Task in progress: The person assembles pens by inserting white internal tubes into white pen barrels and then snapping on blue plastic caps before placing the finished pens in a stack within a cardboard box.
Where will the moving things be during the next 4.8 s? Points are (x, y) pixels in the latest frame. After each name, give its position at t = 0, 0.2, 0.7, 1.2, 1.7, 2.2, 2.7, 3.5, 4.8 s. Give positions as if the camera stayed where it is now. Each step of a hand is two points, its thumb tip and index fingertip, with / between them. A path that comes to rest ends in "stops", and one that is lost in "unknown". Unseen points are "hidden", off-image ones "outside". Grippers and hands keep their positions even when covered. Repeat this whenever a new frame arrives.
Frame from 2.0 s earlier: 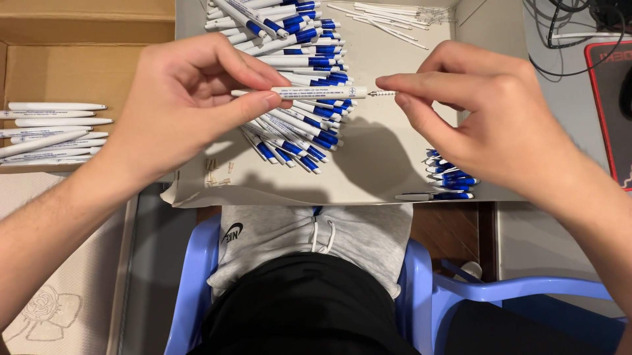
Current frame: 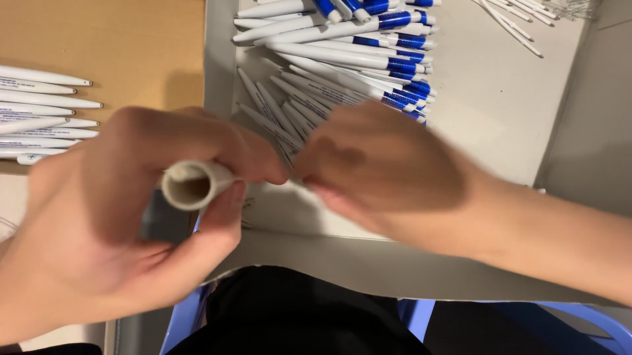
white pen barrel: (196, 185) (239, 154) (375, 141) (371, 117) (403, 113) (408, 125) (404, 133) (406, 143) (533, 58)
small beige plastic insert: hidden (372, 156) (456, 183) (434, 161) (453, 173) (443, 175) (500, 196) hidden hidden
blue pen cap with white clip: hidden hidden hidden hidden (501, 158) (486, 164) (503, 168) (490, 200) (528, 183)
left hand: (138, 164)/(103, 106) (301, 172)/(290, 107) (435, 191)/(420, 169) (400, 154)/(370, 160) (417, 166)/(390, 172) (418, 177)/(420, 164) (469, 179)/(416, 200) (438, 188)/(396, 182) (523, 198)/(466, 131)
right hand: (313, 181)/(345, 208) (365, 169)/(366, 167) (459, 200)/(451, 153) (525, 163)/(521, 177) (506, 174)/(495, 142) (446, 171)/(423, 170) (471, 169)/(421, 162) (466, 216)/(474, 188) (487, 202)/(498, 168)

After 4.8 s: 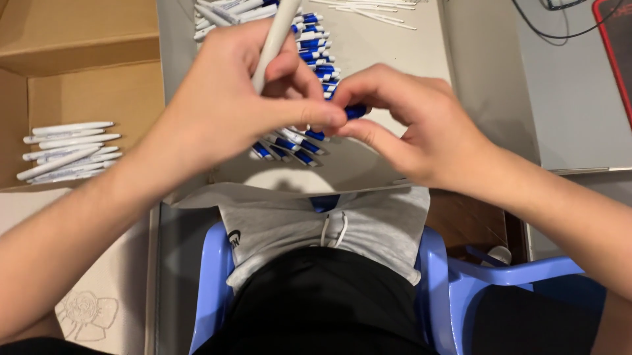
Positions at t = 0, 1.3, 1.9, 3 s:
white pen barrel: (275, 41) (266, 50) (262, 64) (256, 55)
blue pen cap with white clip: (354, 111) (345, 85) (370, 72) hidden
left hand: (345, 117)/(266, 81) (307, 44)/(312, 85) (294, 53)/(292, 97) (303, 72)/(257, 75)
right hand: (337, 131)/(333, 109) (348, 79)/(340, 82) (375, 66)/(360, 68) (433, 22)/(423, 38)

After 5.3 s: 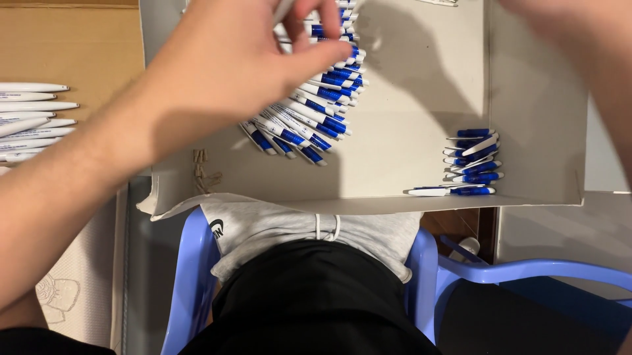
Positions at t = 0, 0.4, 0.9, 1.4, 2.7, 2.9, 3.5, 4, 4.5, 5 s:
white pen barrel: (282, 12) (363, 11) (339, 20) (397, 95) (343, 66) (347, 72) (347, 82) (340, 69) (332, 55) (349, 61)
small beige plastic insert: hidden (377, 58) (372, 72) hidden hidden hidden hidden hidden hidden hidden
blue pen cap with white clip: hidden (453, 42) (414, 90) (399, 114) (426, 69) (428, 72) (409, 83) (386, 73) (397, 57) (402, 56)
left hand: (343, 50)/(322, 47) (379, 72)/(361, 26) (346, 61)/(353, 51) (364, 91)/(368, 79) (351, 78)/(347, 62) (350, 82)/(349, 74) (355, 96)/(355, 82) (373, 88)/(365, 59) (362, 65)/(348, 46) (372, 53)/(375, 34)
right hand: (448, 3)/outside (389, 62)/(382, 61) (391, 109)/(362, 51) (373, 132)/(358, 119) (420, 92)/(432, 61) (421, 93)/(431, 62) (403, 96)/(400, 76) (400, 59)/(405, 105) (399, 66)/(406, 44) (420, 22)/(417, 105)

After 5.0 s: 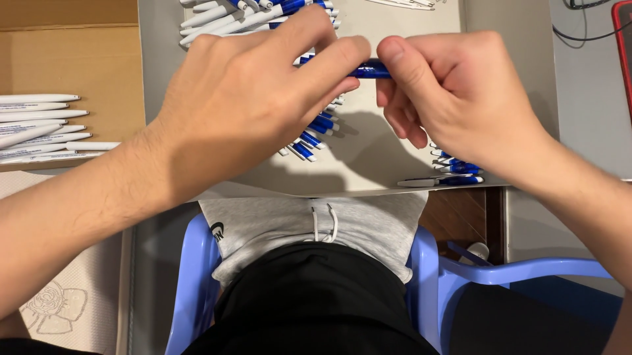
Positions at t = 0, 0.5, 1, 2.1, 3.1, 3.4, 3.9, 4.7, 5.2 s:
white pen barrel: (326, 76) (341, 80) hidden hidden (347, 87) (329, 78) (328, 100) (220, 47) (225, 50)
blue pen cap with white clip: (371, 69) (377, 79) (375, 62) (377, 83) (389, 92) (379, 79) (372, 99) (258, 67) (259, 65)
left hand: (345, 67)/(346, 52) (363, 96)/(352, 47) (361, 76)/(335, 56) (354, 80)/(329, 83) (299, 79)/(310, 90) (310, 78)/(306, 82) (270, 93)/(311, 87) (239, 103)/(241, 97) (186, 219)/(207, 233)
right hand: (383, 40)/(390, 111) (385, 62)/(391, 102) (379, 65)/(378, 69) (371, 88)/(387, 65) (393, 65)/(430, 116) (380, 94)/(385, 81) (364, 110)/(402, 102) (417, 128)/(422, 134) (410, 100)/(429, 109)

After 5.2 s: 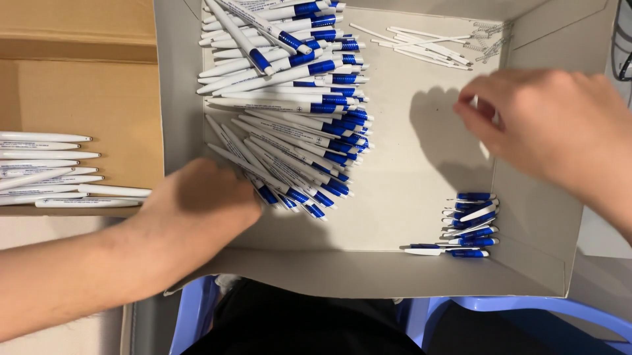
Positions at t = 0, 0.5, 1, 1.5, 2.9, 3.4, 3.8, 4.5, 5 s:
thin white ink refill: hidden hidden hidden hidden (520, 12) (462, 67) (375, 149) (370, 156) (373, 161)
left hand: (195, 210)/(217, 227) (204, 217)/(215, 252) (222, 223)/(242, 236) (221, 224)/(230, 237) (171, 195)/(191, 223) (327, 136)/(369, 125) (310, 128)/(319, 148) (304, 155)/(307, 149) (314, 159)/(312, 153)
right hand: (463, 105)/(481, 116) (445, 67)/(449, 70) (442, 58)/(453, 54) (470, 64)/(475, 55) (531, 61)/(539, 67) (419, 186)/(418, 189) (469, 151)/(449, 134) (437, 166)/(428, 150) (433, 168)/(425, 151)

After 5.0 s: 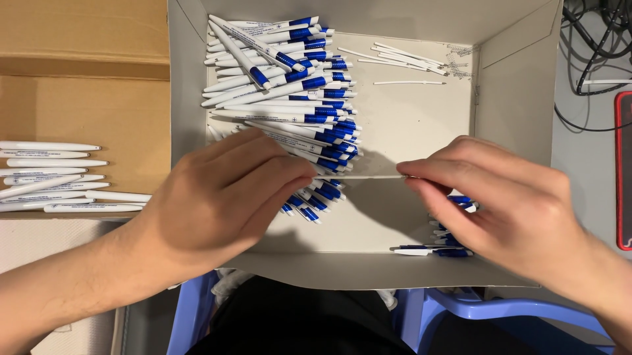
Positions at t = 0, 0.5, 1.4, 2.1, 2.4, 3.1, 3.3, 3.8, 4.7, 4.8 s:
thin white ink refill: (359, 177) (365, 184) (466, 131) (461, 158) (508, 154) (413, 177) (399, 179) hidden hidden hidden
small metal spring: (405, 177) hidden hidden (449, 153) (460, 145) hidden hidden hidden hidden hidden
white pen barrel: (47, 146) (47, 146) (47, 146) (51, 98) (93, 103) (331, 188) (331, 190) (324, 195) (256, 186) (209, 178)
left hand: (307, 177)/(305, 171) (316, 178)/(322, 181) (91, 140)/(95, 125) (81, 98)/(91, 99) (89, 123)/(75, 120) (258, 203)/(252, 189) (263, 205)/(259, 194) (290, 205)/(310, 182) (262, 202)/(268, 190) (237, 199)/(240, 194)
right hand: (412, 183)/(404, 168) (398, 173)/(397, 208) (471, 137)/(453, 141) (468, 164)/(467, 161) (483, 151)/(483, 151) (429, 170)/(429, 169) (416, 178)/(410, 169) (421, 188)/(381, 182) (334, 218)/(290, 170) (309, 217)/(294, 195)

